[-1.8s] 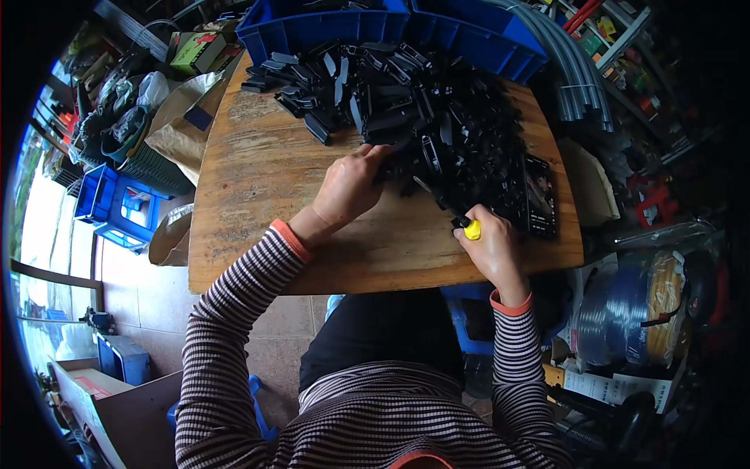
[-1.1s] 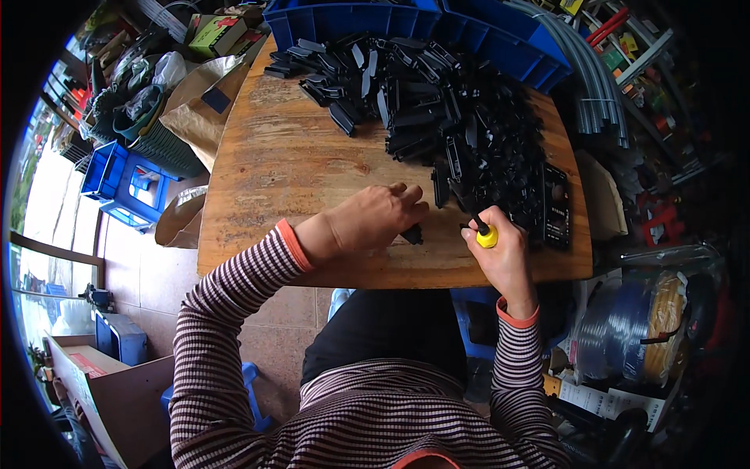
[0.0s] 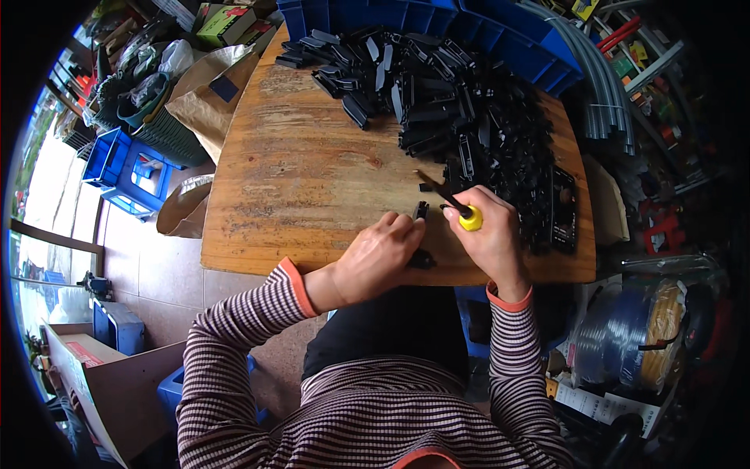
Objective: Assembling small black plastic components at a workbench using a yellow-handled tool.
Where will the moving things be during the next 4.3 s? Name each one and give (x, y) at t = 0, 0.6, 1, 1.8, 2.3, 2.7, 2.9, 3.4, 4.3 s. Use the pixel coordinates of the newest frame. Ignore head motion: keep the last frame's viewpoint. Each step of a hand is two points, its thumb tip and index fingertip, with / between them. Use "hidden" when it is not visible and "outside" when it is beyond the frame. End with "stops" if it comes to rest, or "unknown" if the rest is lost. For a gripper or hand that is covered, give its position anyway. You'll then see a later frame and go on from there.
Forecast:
yellow-handled screwdriver: (462, 210) (447, 209) (493, 159) (409, 181) (465, 200) (483, 250) (525, 245) (484, 250) (455, 214)
black plastic component: hidden hidden hidden hidden (384, 164) (369, 174) (377, 173) (403, 193) (437, 240)
left hand: (415, 265)/(423, 225) (420, 276)/(431, 234) (422, 276)/(436, 230) (346, 120)/(361, 105) (379, 170)/(373, 151) (348, 186)/(352, 172) (357, 195)/(364, 182) (384, 211)/(415, 190) (424, 256)/(444, 235)
right hand: (451, 212)/(457, 203) (438, 206)/(444, 199) (448, 154)/(453, 162) (426, 182)/(429, 176) (457, 200)/(465, 195) (469, 248)/(476, 240) (507, 242)/(514, 235) (493, 253)/(486, 239) (454, 213)/(455, 205)

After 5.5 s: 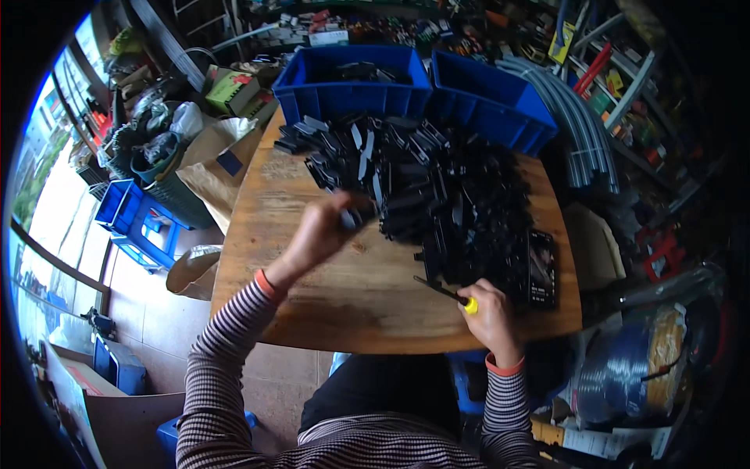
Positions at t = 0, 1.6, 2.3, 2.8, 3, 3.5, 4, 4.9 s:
yellow-handled screwdriver: (462, 300) (453, 282) (449, 284) (431, 292) (424, 302) (478, 252) (441, 252) (484, 277)
black plastic component: (357, 216) (418, 299) (418, 298) (419, 303) (419, 301) (419, 300) hidden hidden
black plastic component: hidden hidden hidden hidden hidden hidden (396, 243) (422, 276)
left hand: (367, 222)/(372, 199) (403, 332)/(425, 311) (402, 334)/(419, 318) (406, 334)/(415, 319) (400, 340)/(411, 325) (405, 336)/(420, 321) (395, 258)/(399, 233) (413, 285)/(415, 255)
right hand: (470, 302)/(463, 290) (440, 285)/(446, 275) (432, 285)/(438, 276) (431, 292)/(430, 284) (426, 296)/(424, 288) (438, 243)/(442, 244) (440, 259)/(441, 249) (457, 276)/(463, 274)

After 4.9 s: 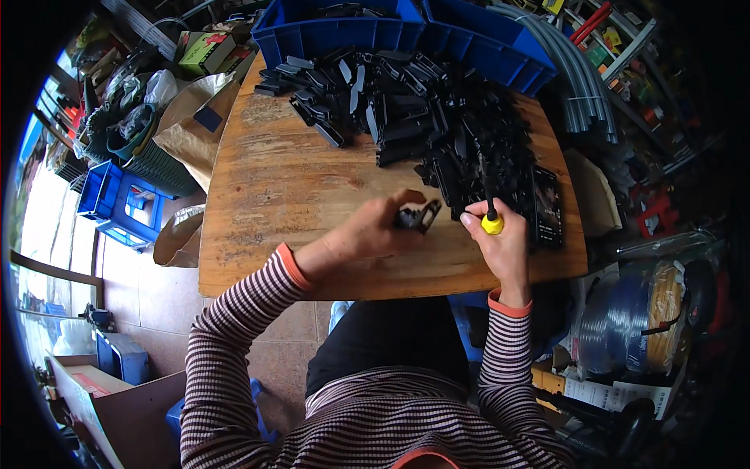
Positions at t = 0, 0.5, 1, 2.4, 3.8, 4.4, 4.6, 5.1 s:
yellow-handled screwdriver: (491, 217) (451, 213) (444, 212) (482, 162) (434, 201) (434, 216) (515, 170) (472, 211)
black plastic component: (424, 217) (428, 237) (418, 231) (421, 230) hidden hidden hidden hidden
left hand: (415, 227)/(415, 194) (406, 259)/(433, 245) (402, 258)/(411, 246) (412, 266)/(431, 251) (399, 256)/(416, 233) (403, 259)/(417, 238) (403, 261)/(419, 240) (404, 247)/(426, 235)
right hand: (462, 216)/(468, 214) (441, 216)/(449, 212) (432, 213)/(439, 209) (446, 163)/(450, 166) (424, 205)/(433, 198) (432, 211)/(436, 207) (444, 163)/(450, 168) (461, 210)/(466, 204)

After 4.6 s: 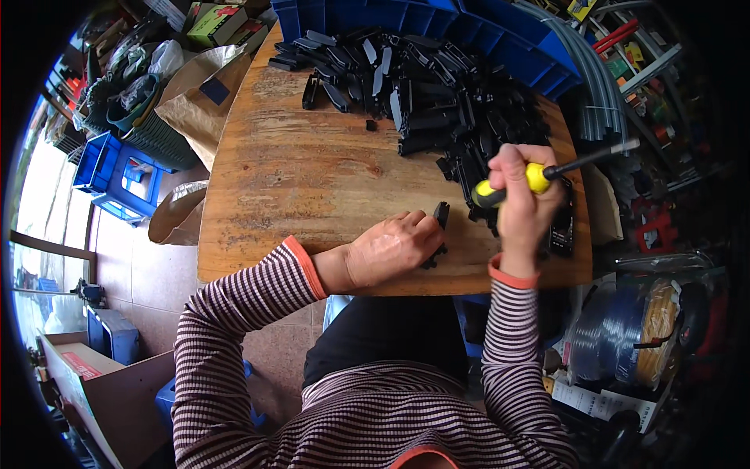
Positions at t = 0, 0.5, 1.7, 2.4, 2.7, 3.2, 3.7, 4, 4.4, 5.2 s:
yellow-handled screwdriver: (544, 175) (491, 209) (493, 224) (486, 213) (464, 200) (457, 209) (530, 174) (499, 210) (467, 237) (468, 234)
black plastic component: (311, 91) (311, 91) (400, 182) (448, 221) (450, 223) (456, 229) (453, 220) (445, 219) outside hidden
left hand: (417, 255)/(434, 234) (419, 240)/(442, 229) (378, 181)/(393, 172) (416, 250)/(439, 241) (423, 252)/(444, 239) (437, 255)/(451, 243) (438, 255)/(451, 243) (433, 241)/(449, 226) outside (395, 213)/(416, 203)
right hand: (473, 159)/(478, 165) (479, 206)/(484, 201) (482, 225)/(487, 212) (470, 209)/(477, 202) (462, 202)/(466, 196) (461, 207)/(464, 201) (490, 154)/(489, 159) (483, 206)/(491, 201) (469, 241)/(473, 230) (472, 241)/(476, 233)

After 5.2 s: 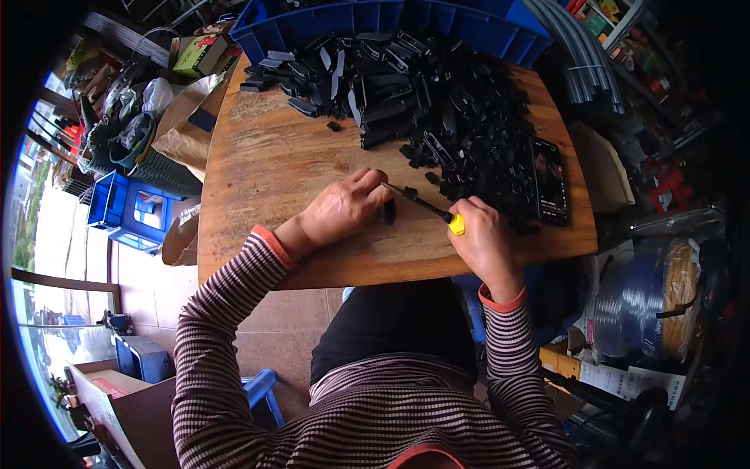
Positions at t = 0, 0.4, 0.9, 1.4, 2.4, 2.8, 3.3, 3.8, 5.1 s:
yellow-handled screwdriver: (446, 217) (443, 198) (443, 195) (428, 206) (430, 170) (428, 167) (437, 170) (438, 196) (424, 163)
black plastic component: (388, 206) (406, 200) (424, 209) (427, 207) hidden hidden hidden hidden hidden
black plastic component: hidden hidden hidden hidden hidden (331, 149) (352, 189) (416, 219) hidden
left hand: (370, 208)/(387, 194) (389, 245)/(412, 225) (406, 256)/(427, 230) (410, 255)/(425, 236) (360, 158)/(370, 136) (323, 150)/(329, 131) (340, 185)/(364, 176) (403, 254)/(422, 236) (360, 154)/(362, 130)
right hand: (452, 224)/(454, 215) (444, 205)/(447, 191) (440, 197)/(439, 183) (436, 200)/(432, 189) (439, 175)/(433, 169) (430, 179)/(431, 171) (433, 179)/(436, 170) (433, 193)/(432, 184) (435, 172)/(432, 163)

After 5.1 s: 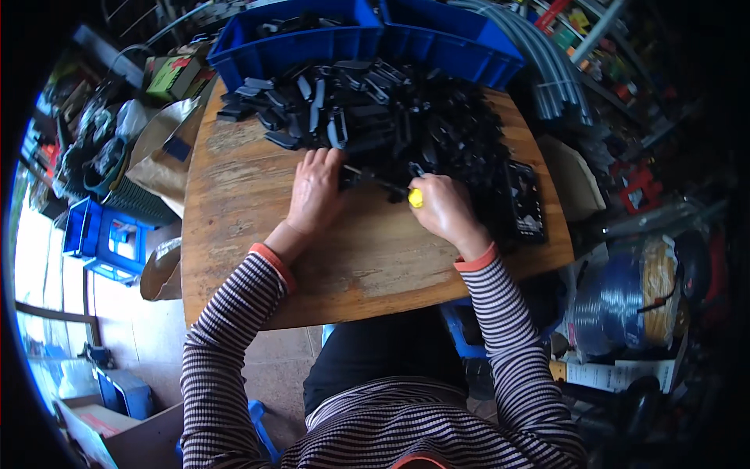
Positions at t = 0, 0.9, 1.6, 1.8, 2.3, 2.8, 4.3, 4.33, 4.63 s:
yellow-handled screwdriver: (407, 192) (412, 197) (407, 199) (411, 200) (432, 210) (432, 233) (502, 185) (460, 190) (474, 164)
black plastic component: (347, 178) (343, 208) (388, 246) (392, 250) (408, 256) (402, 253) stops
left hand: (343, 185)/(346, 161) (329, 216)/(334, 197) (355, 274)/(370, 246) (361, 274)/(390, 253) (391, 281)/(415, 256) (373, 268)/(387, 252) (391, 277)/(403, 260) stops
right hand: (418, 201)/(415, 192) (419, 210)/(421, 198) (412, 210)/(414, 200) (415, 210)/(415, 200) (424, 216)/(431, 204) (420, 238)/(427, 227) (402, 194)/(408, 199) (393, 193)/(397, 197) (441, 164)/(447, 156)

